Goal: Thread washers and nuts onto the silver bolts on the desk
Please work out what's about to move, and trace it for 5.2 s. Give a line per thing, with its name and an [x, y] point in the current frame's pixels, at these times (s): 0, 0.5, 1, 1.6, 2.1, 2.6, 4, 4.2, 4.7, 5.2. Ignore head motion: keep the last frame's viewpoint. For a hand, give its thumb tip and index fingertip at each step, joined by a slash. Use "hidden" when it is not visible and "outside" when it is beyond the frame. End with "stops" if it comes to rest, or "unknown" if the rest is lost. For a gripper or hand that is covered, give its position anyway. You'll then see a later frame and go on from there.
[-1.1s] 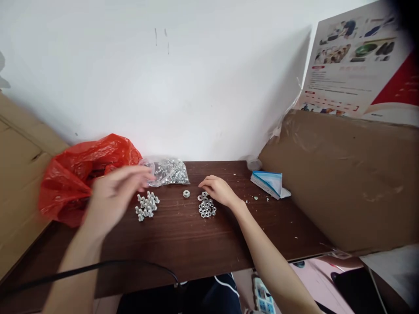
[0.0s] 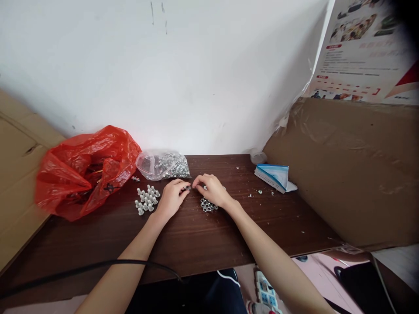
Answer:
stack of silver washers: [187, 188] [187, 187] [187, 187] [187, 187] [187, 187] [188, 188] [188, 188] [188, 188] [194, 187] [195, 186]
flat silver washer: [223, 189] [223, 189] [223, 189] [223, 189] [223, 189] [223, 189] [223, 189] [221, 187] [209, 181] [196, 185]
left hand: [188, 190]/[192, 186] [188, 189]/[193, 183] [187, 190]/[190, 182] [188, 190]/[189, 178] [187, 191]/[187, 171] [183, 183]/[188, 173] [186, 183]/[187, 184] [185, 182]/[186, 184] [192, 188]/[194, 186] [194, 186]/[195, 183]
right hand: [199, 185]/[194, 187] [213, 186]/[205, 190] [213, 200]/[208, 195] [212, 198]/[208, 196] [215, 183]/[210, 179] [210, 183]/[211, 185] [218, 182]/[215, 181] [222, 189]/[219, 186] [209, 184]/[211, 181] [193, 185]/[196, 183]

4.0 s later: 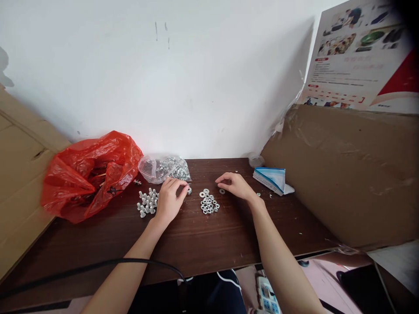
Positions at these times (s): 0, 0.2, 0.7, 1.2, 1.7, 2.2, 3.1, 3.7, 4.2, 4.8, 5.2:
flat silver washer: [222, 191] [221, 190] [210, 183] [198, 187] hidden hidden hidden hidden hidden hidden hidden
flat silver washer: [206, 191] [206, 191] [206, 191] hidden hidden hidden [208, 190] [205, 193] [205, 191] [201, 188] [194, 185]
left hand: [187, 186]/[188, 187] [186, 185]/[187, 187] [193, 190]/[195, 189] [195, 188]/[195, 186] [191, 186]/[190, 184] stops
right hand: [218, 185]/[215, 184] [221, 192]/[219, 188] [209, 186]/[211, 183] [194, 187]/[197, 186] [206, 194]/[201, 195] [205, 195]/[205, 196] [209, 189]/[212, 197] [204, 192]/[203, 191] [206, 192]/[206, 190] [201, 191]/[202, 190] [194, 187]/[195, 183]

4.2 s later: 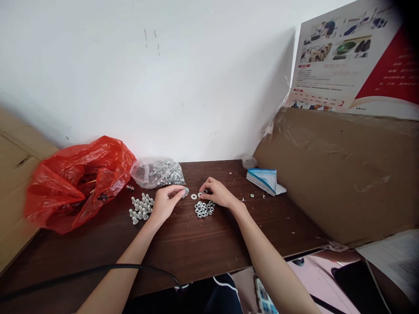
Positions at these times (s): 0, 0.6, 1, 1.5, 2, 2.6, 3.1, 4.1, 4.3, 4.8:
flat silver washer: [194, 196] [194, 196] [194, 196] hidden hidden hidden hidden [193, 196] [193, 194] [187, 191]
flat silver washer: [200, 194] [196, 192] [188, 190] hidden hidden hidden hidden hidden hidden hidden
right hand: [201, 196]/[200, 194] [196, 195]/[196, 194] [188, 191]/[189, 187] [188, 193]/[188, 188] [188, 194]/[186, 190] [185, 197]/[183, 193] [187, 196]/[183, 190] [193, 197]/[194, 195] [192, 194]/[194, 194] [188, 193]/[189, 193]

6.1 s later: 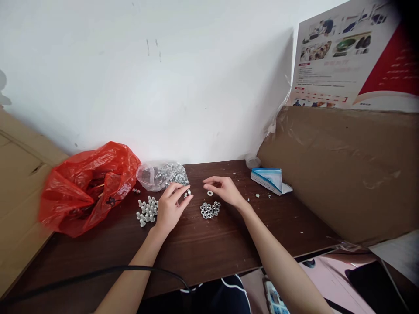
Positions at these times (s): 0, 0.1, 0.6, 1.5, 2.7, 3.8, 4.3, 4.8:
flat silver washer: [210, 193] [210, 193] [206, 192] [184, 186] hidden hidden hidden hidden
right hand: [204, 187]/[202, 184] [210, 190]/[209, 186] [206, 191]/[209, 191] [182, 184]/[188, 190] [187, 197]/[182, 194] [188, 194]/[184, 190] stops

